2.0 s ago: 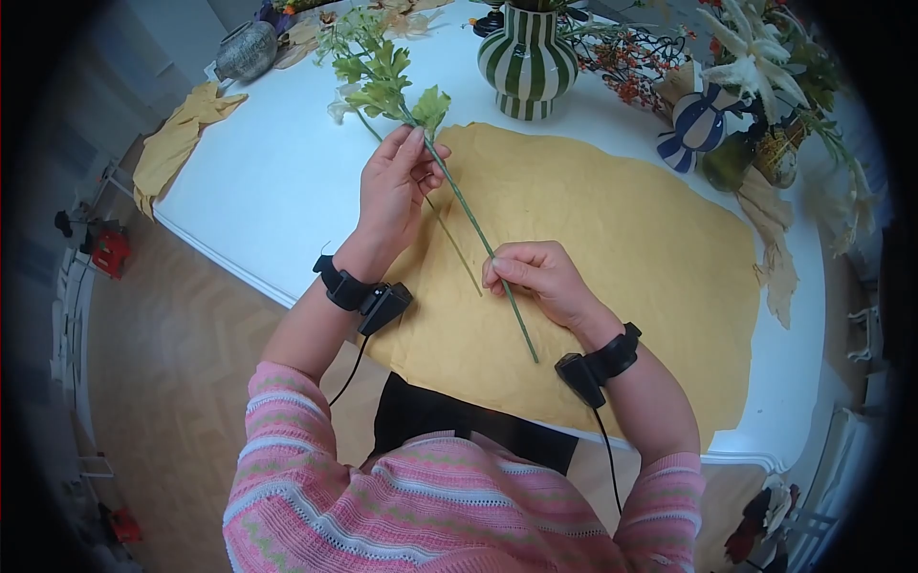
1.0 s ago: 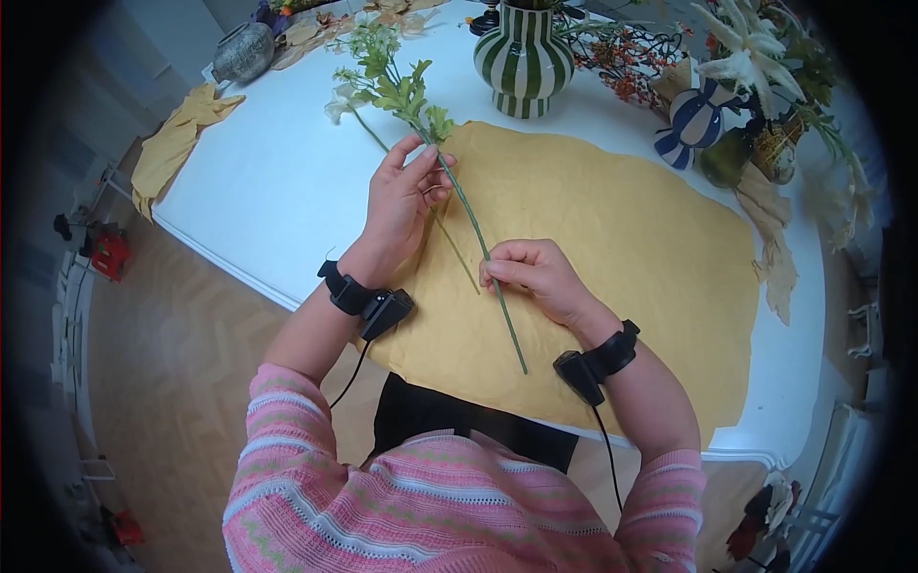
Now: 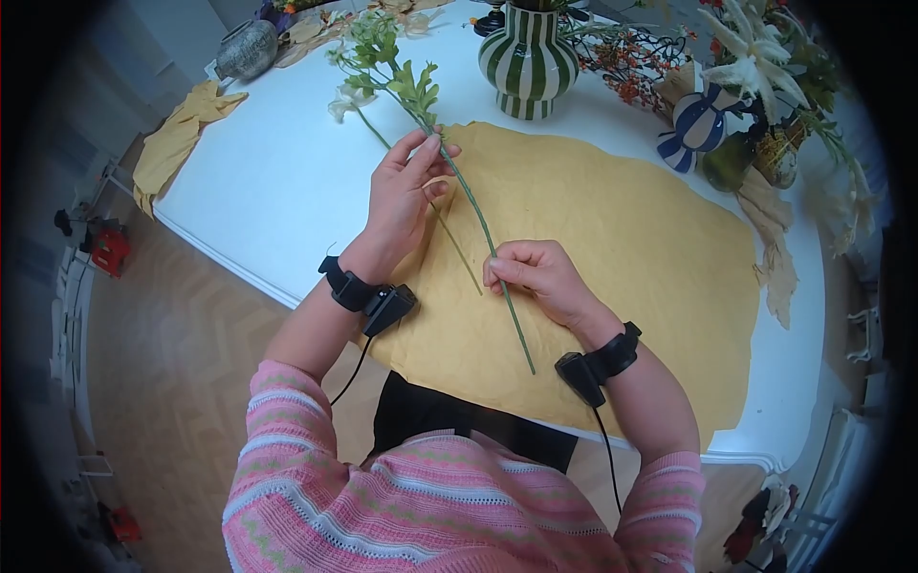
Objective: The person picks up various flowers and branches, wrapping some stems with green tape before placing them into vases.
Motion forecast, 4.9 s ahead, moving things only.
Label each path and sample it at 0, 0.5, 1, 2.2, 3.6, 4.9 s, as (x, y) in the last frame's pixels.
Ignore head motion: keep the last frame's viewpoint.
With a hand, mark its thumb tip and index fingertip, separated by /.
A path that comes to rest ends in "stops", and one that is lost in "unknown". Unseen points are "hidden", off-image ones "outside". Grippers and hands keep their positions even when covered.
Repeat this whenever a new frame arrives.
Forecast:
leafy stem with small white flowers: (430, 136) (421, 134) (409, 124) (461, 166) outside hidden
left hand: (431, 141)/(439, 132) (422, 142)/(428, 139) (410, 136)/(418, 130) (470, 196)/(475, 181) outside unknown
right hand: (495, 264)/(493, 281) (498, 260)/(488, 276) (510, 244)/(496, 262) (514, 239)/(500, 255) (509, 244)/(499, 258) (505, 247)/(495, 263)

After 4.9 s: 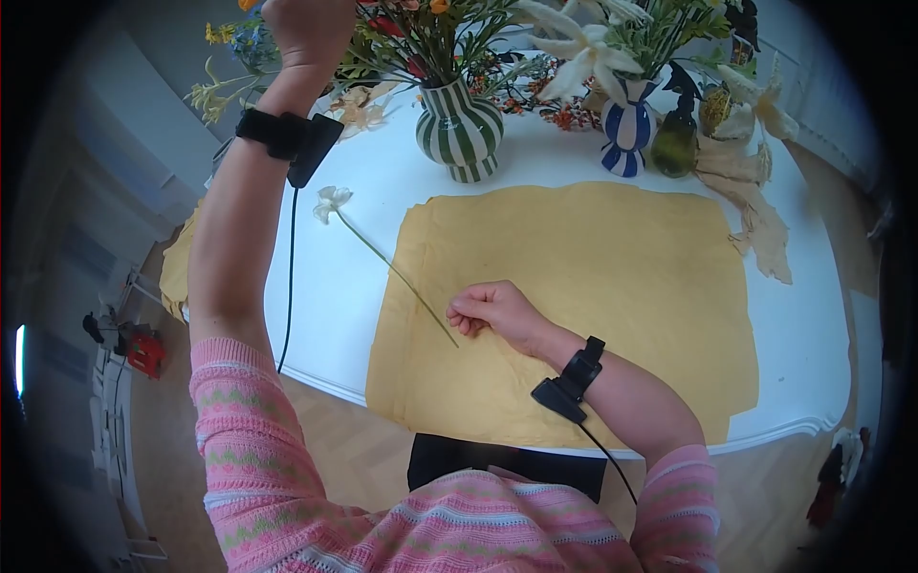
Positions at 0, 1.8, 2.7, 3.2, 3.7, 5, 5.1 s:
single white flower on a bare stem: (389, 264) (389, 264) (389, 264) (389, 264) (336, 293) (320, 292) (323, 287)
left hand: outside (403, 47)/(395, 46) (419, 104)/(399, 81) (399, 259)/(380, 265) (361, 272)/(352, 273) (368, 272)/(369, 274) (365, 267)/(368, 271)
right hand: (456, 302)/(453, 317) (452, 309)/(450, 323) (452, 310)/(450, 323) (453, 306)/(450, 320) (451, 307)/(448, 320) (461, 311)/(454, 303) (468, 293)/(459, 290)

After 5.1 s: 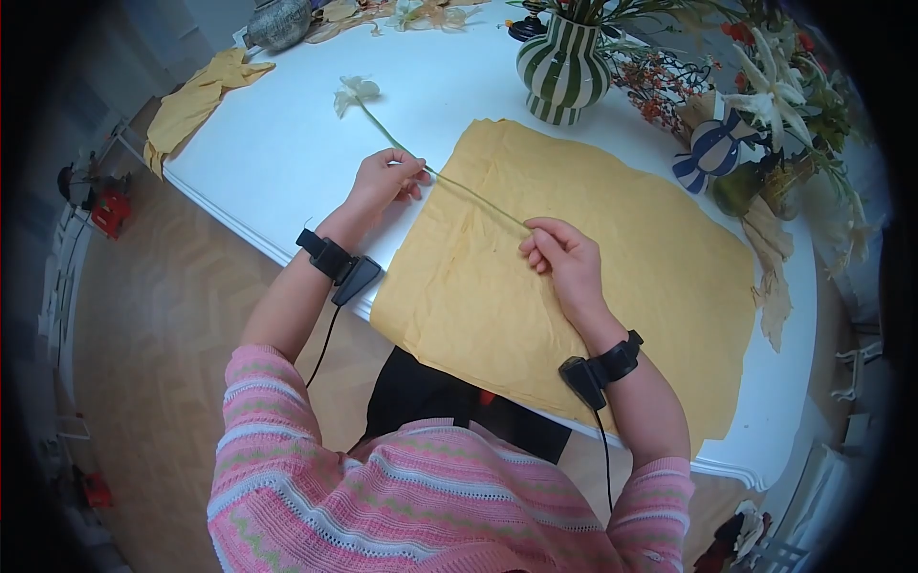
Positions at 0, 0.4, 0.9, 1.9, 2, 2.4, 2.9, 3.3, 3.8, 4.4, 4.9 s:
single white flower on a bare stem: (422, 166) (432, 132) (447, 102) (547, 30) outside hidden hidden hidden hidden hidden hidden
left hand: (422, 162)/(419, 168) (427, 126)/(442, 130) (471, 118)/(484, 127) (543, 107)/(552, 103) (577, 78)/(584, 76) outside outside outside outside outside outside
right hand: (539, 235)/(527, 227) (557, 225)/(543, 213) (546, 225)/(531, 229) (547, 230)/(534, 221) (550, 230)/(540, 215) (548, 233)/(540, 218) (543, 240)/(531, 229) (539, 241)/(530, 233) stops

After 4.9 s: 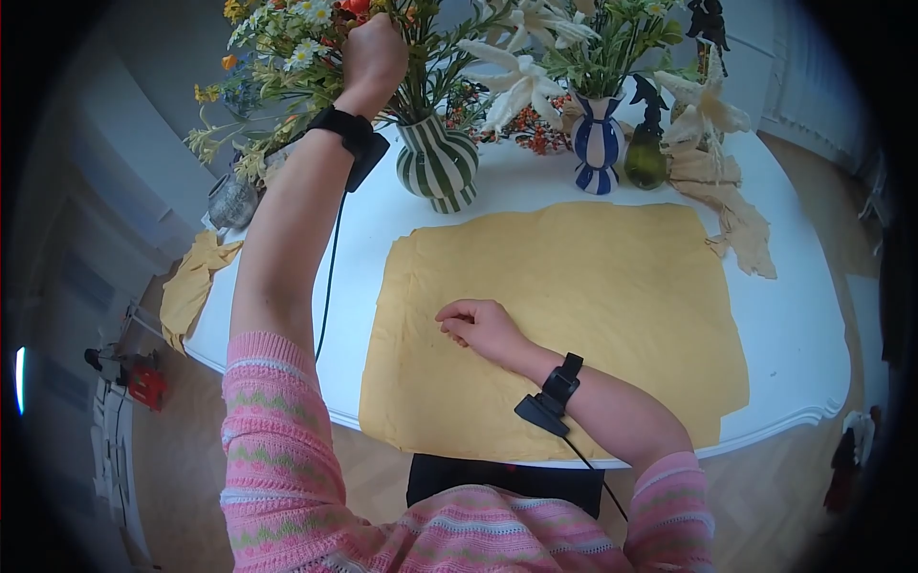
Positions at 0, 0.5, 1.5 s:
left hand: (395, 25)/(387, 30) (414, 83)/(410, 84) (425, 82)/(422, 96)

